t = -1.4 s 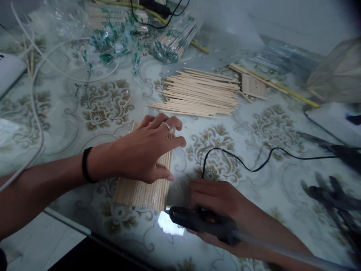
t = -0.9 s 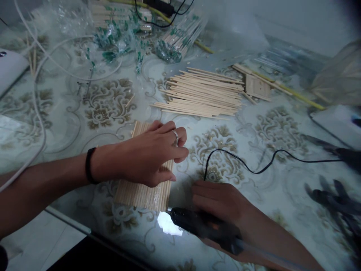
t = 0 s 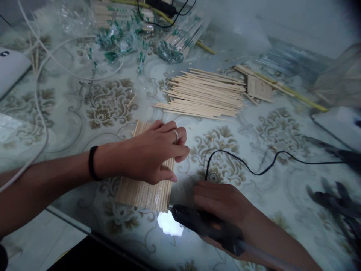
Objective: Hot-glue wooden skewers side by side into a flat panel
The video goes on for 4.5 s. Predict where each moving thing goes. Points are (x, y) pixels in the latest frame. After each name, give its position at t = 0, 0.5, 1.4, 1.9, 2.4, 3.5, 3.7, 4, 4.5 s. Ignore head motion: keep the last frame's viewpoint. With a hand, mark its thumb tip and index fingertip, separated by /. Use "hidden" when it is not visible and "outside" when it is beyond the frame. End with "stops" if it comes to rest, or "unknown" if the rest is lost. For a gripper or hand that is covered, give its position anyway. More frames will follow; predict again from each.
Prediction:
black hot glue gun: (208, 225) (208, 223) (208, 215) (207, 210) (207, 205) (206, 185) (206, 188) stops
left hand: (173, 177)/(174, 163) (172, 177)/(174, 163) (173, 169)/(175, 162) (173, 169)/(181, 158) (173, 168)/(181, 159) (171, 162)/(174, 158) (172, 161)/(175, 157) (173, 160)/(176, 157) (173, 153)/(175, 157)
right hand: (194, 221)/(211, 226) (197, 217)/(206, 223) (200, 213)/(206, 218) (195, 206)/(207, 215) (195, 202)/(207, 214) (189, 191)/(205, 195) (188, 191)/(207, 197) (190, 192)/(207, 198) (191, 189)/(207, 198)

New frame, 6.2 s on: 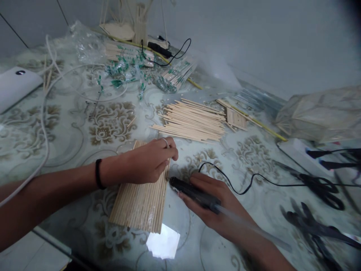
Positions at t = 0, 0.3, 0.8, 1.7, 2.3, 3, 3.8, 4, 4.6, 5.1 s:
black hot glue gun: (195, 193) (195, 190) (194, 186) (199, 188) (198, 175) (196, 176) (195, 170) (194, 169) (194, 164) (193, 162)
left hand: (166, 159)/(176, 164) (167, 160)/(175, 165) (167, 159)/(176, 158) (163, 158)/(173, 160) (162, 154)/(171, 160) (163, 151)/(174, 153) (162, 151)/(172, 152) (162, 152)/(171, 152) (160, 152)/(171, 152) (162, 151)/(173, 148)
right hand: (180, 191)/(191, 203) (180, 188)/(191, 198) (179, 184)/(191, 195) (181, 189)/(196, 195) (182, 178)/(197, 183) (181, 180)/(191, 185) (180, 172)/(189, 178) (179, 169)/(188, 176) (179, 164)/(194, 172) (180, 163)/(194, 171)

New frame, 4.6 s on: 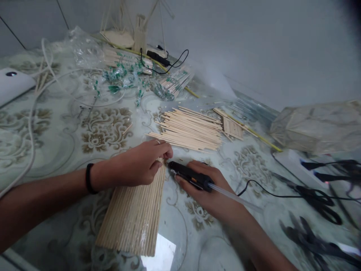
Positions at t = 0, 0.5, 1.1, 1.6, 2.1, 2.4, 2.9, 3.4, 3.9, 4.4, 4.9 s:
black hot glue gun: (191, 175) (190, 173) (191, 176) (194, 184) (194, 185) (194, 184) (193, 184) (193, 184) (194, 186) (194, 201) (194, 200)
right hand: (175, 175)/(191, 184) (176, 174)/(192, 183) (177, 178)/(187, 185) (178, 188)/(192, 195) (178, 189)/(189, 195) (178, 189)/(191, 195) (178, 188)/(193, 195) (178, 188)/(192, 195) (178, 189)/(195, 197) (181, 209)/(191, 211) (179, 208)/(194, 212)

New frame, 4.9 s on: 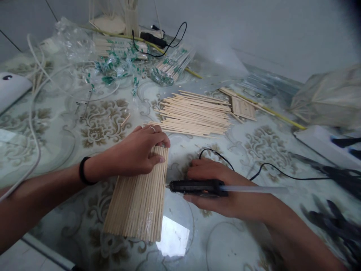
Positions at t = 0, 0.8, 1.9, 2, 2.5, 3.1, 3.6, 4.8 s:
black hot glue gun: (198, 187) (198, 206) (197, 205) (197, 205) (197, 204) (197, 205) (199, 200) (231, 191)
left hand: (159, 156)/(167, 149) (160, 157)/(167, 150) (161, 174)/(167, 150) stops
right hand: (183, 196)/(199, 200) (184, 218)/(194, 219) (183, 219)/(198, 218) (184, 219)/(197, 219) (182, 219)/(199, 219) (182, 218)/(196, 216) (190, 216)/(192, 206) (284, 223)/(253, 220)

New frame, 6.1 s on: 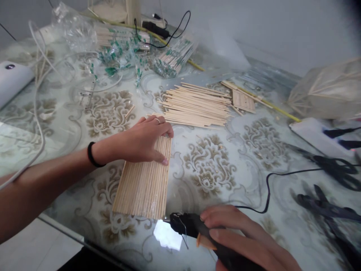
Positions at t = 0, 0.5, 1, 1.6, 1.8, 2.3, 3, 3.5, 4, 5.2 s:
black hot glue gun: hidden hidden (203, 228) (205, 224) (202, 223) (204, 223) (205, 210) (205, 209) (204, 203) (202, 179)

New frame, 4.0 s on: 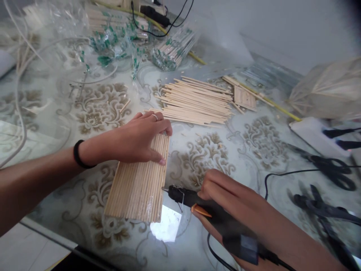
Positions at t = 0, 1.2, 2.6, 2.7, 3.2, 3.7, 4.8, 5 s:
black hot glue gun: (202, 205) (201, 181) (202, 168) (202, 168) (199, 162) (196, 155) stops
left hand: (163, 159)/(166, 138) (161, 163)/(165, 139) (160, 151)/(168, 137) (160, 151)/(169, 138) (160, 151)/(168, 138) (159, 150)/(167, 137) stops
right hand: (203, 214)/(209, 222) (196, 182)/(210, 187) (200, 172)/(209, 175) (200, 172)/(209, 175) (199, 170)/(207, 171) (199, 166)/(202, 165) (195, 164)/(202, 160) (195, 164)/(204, 163)

